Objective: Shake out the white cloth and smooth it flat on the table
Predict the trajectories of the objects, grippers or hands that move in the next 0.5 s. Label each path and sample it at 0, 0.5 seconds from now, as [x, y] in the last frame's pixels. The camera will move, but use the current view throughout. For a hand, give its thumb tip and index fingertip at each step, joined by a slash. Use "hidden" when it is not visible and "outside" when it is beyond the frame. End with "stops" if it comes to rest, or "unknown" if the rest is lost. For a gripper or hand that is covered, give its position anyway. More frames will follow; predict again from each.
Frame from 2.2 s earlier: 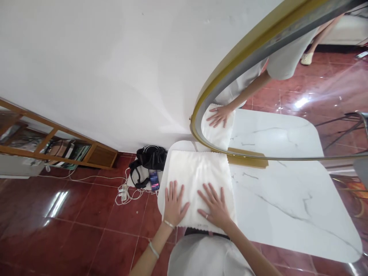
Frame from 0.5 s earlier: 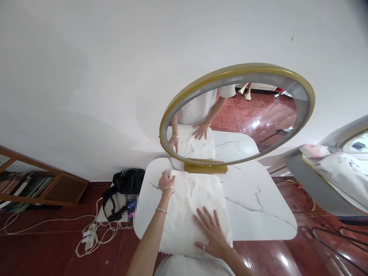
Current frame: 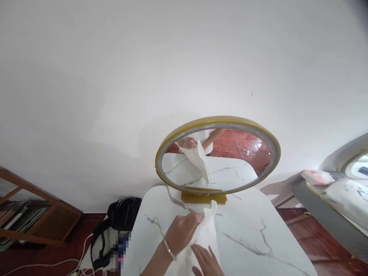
white cloth with scalloped edges: [200, 239] [195, 154]
left hand: [198, 223]/[204, 221] [179, 112]/[180, 113]
right hand: [192, 266]/[193, 247] [218, 160]/[213, 154]

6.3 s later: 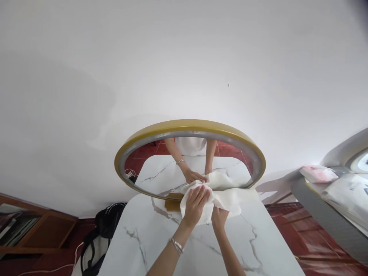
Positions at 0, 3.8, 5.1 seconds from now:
white cloth with scalloped edges: [212, 202] [199, 213] [198, 249]
left hand: [203, 196]/[211, 189] [180, 219]/[179, 207] [183, 262]/[185, 258]
right hand: [216, 199]/[212, 196] [200, 227]/[204, 231] [230, 270]/[222, 267]

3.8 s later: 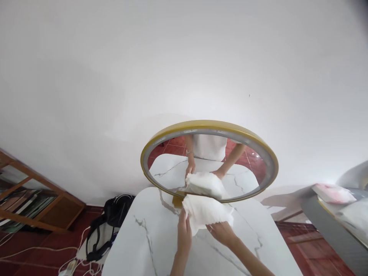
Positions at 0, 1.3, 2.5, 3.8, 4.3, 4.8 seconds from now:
white cloth with scalloped edges: [206, 211] [204, 243] [217, 244] [230, 262] [256, 260] [270, 268]
left hand: [188, 214]/[186, 204] [188, 254]/[191, 250] [200, 260]/[215, 257] [191, 256]/[182, 264] [193, 235]/[189, 233] [203, 223]/[197, 222]
right hand: [207, 224]/[210, 229] [235, 267]/[228, 263] [240, 258]/[226, 252] [288, 249]/[283, 248] [328, 260]/[329, 261] [356, 263]/[364, 270]

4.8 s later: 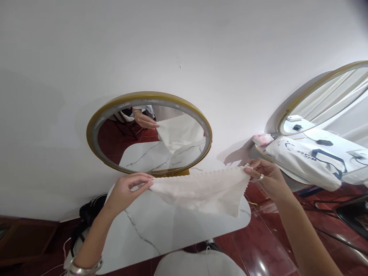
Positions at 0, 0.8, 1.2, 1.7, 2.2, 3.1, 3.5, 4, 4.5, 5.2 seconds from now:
white cloth with scalloped edges: [201, 192] [226, 219] [218, 201] [215, 206] [211, 196] [212, 198] [213, 184] [217, 200] [212, 179] [213, 199]
left hand: [154, 182]/[153, 185] [168, 223]/[175, 224] [187, 178]/[190, 174] [197, 186]/[194, 178] [197, 175]/[190, 170] [206, 181]/[204, 171] [207, 165]/[204, 159] [208, 215]/[207, 200] [205, 187]/[203, 177] [201, 194]/[198, 181]

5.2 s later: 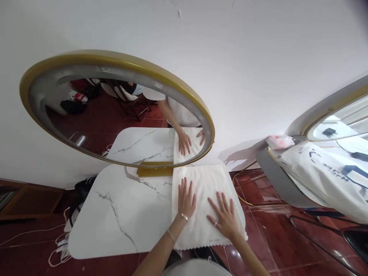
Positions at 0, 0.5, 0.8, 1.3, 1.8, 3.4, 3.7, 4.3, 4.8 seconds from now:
white cloth with scalloped edges: [205, 204] [184, 210] [161, 209] [175, 208] [151, 210] [128, 195] [124, 201] [130, 192] [117, 208]
left hand: [193, 195]/[191, 182] [172, 187]/[166, 174] [152, 186]/[148, 174] [189, 188]/[190, 175] [164, 188]/[167, 176] [128, 173]/[127, 164] [124, 182]/[125, 172] [127, 173]/[125, 165] [99, 221]/[98, 205]

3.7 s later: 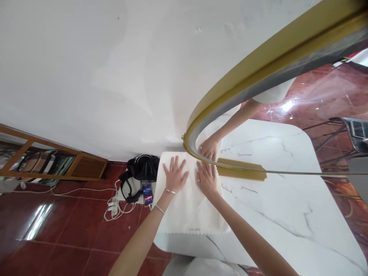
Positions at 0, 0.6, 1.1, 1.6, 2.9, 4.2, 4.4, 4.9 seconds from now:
white cloth with scalloped edges: [191, 193] [191, 182] [185, 200] [193, 188] [223, 211] [233, 233] [238, 235] outside
left hand: [187, 171]/[185, 160] [186, 161]/[183, 151] [168, 209]/[167, 194] [174, 194]/[174, 181] [214, 237]/[213, 217] [214, 179]/[209, 180] [228, 189]/[226, 193] unknown
right hand: [198, 173]/[197, 162] [188, 157]/[194, 150] [185, 197]/[184, 183] [193, 184]/[194, 171] [216, 231]/[215, 214] [225, 268]/[219, 242] [225, 265]/[220, 240] [252, 271]/[238, 244]

